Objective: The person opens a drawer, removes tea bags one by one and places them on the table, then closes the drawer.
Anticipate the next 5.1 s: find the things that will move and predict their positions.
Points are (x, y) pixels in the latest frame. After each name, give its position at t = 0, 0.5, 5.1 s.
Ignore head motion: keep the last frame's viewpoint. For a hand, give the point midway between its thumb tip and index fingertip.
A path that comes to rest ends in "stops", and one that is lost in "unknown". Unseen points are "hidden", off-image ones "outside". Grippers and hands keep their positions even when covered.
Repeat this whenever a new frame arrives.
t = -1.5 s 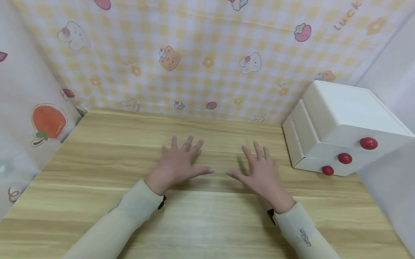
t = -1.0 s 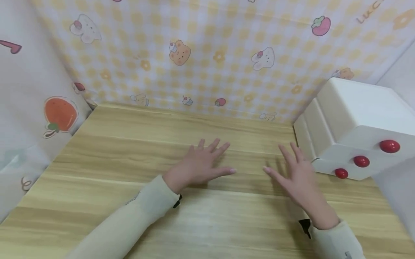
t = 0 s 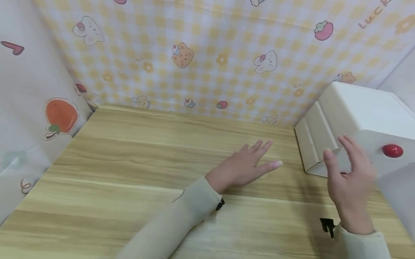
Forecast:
white three-drawer cabinet with red knobs: (355, 129) (355, 129) (345, 135)
white drawer with red knob: (390, 147) (390, 147) (368, 150)
white drawer with red knob: (361, 162) (361, 162) (343, 164)
left hand: (274, 151) (291, 153) (320, 156)
right hand: (332, 143) (382, 142) (376, 159)

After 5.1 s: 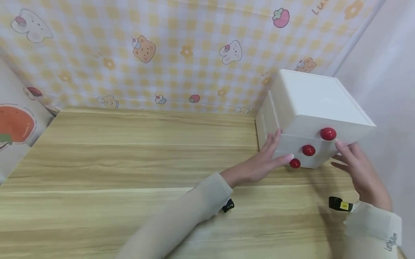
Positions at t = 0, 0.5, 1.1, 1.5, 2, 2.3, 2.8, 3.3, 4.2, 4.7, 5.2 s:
white three-drawer cabinet with red knobs: (307, 119) (297, 119) (280, 117) (263, 115) (247, 114) (237, 114) (217, 110) (204, 105) (202, 105) stops
white drawer with red knob: (327, 131) (314, 131) (291, 129) (270, 127) (251, 125) (239, 123) (219, 118) (206, 112) stops
white drawer with red knob: (307, 147) (296, 147) (276, 146) (258, 144) (241, 144) (232, 142) (213, 138) (201, 133) (199, 132) (193, 133) (193, 133)
left hand: (285, 141) (272, 141) (250, 140) (230, 139) (213, 140) (203, 139) (185, 135) (171, 129) (168, 124) (160, 129) (156, 103)
right hand: (336, 139) (323, 142) (302, 141) (284, 140) (266, 141) (255, 139) unknown

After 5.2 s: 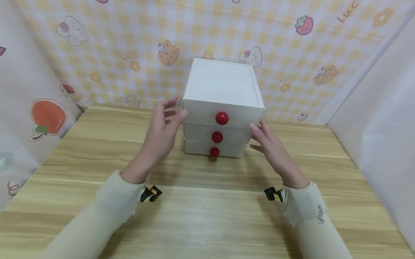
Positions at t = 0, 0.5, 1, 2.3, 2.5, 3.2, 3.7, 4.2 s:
white drawer with red knob: (222, 115) (222, 115) (222, 115) (222, 117) (222, 116) (222, 124) (225, 135) (223, 137)
left hand: (179, 105) (187, 76) (201, 69) (198, 74) stops
right hand: (251, 116) (258, 114) (251, 123) (216, 115) (218, 115) (218, 128) (221, 147) (217, 169)

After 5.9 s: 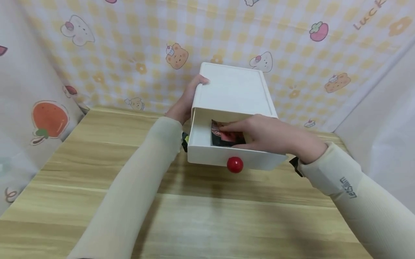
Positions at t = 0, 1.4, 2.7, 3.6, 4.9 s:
red and black tea bag packet: (228, 135) (325, 134) hidden hidden (267, 169)
right hand: (221, 142) (318, 136) (278, 154) (270, 164) (278, 153)

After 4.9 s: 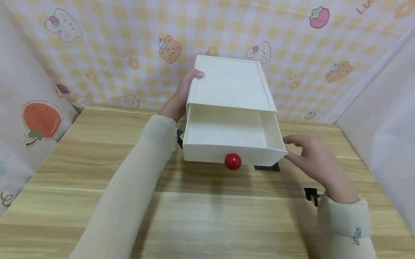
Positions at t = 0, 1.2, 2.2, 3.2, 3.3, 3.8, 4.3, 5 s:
white drawer with red knob: (232, 141) (233, 141) (232, 130) (230, 119) stops
right hand: (278, 148) (228, 166) (225, 146) (223, 128) (223, 126) (223, 126) (221, 143) (219, 144)

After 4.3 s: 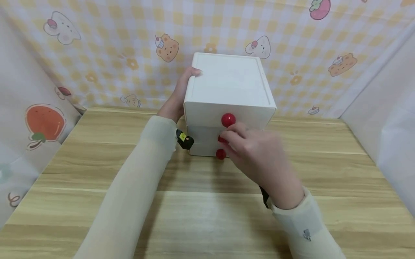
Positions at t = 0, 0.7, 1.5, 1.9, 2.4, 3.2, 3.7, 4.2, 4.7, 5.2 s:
white drawer with red knob: (224, 137) (223, 136) (224, 137) (225, 137) (226, 142) (226, 152) (226, 160) stops
left hand: (199, 67) (200, 67) (198, 57) stops
right hand: (219, 142) (218, 143) (217, 141) (217, 142) (216, 151) (219, 171) (218, 187) (216, 195) (233, 165) (232, 161)

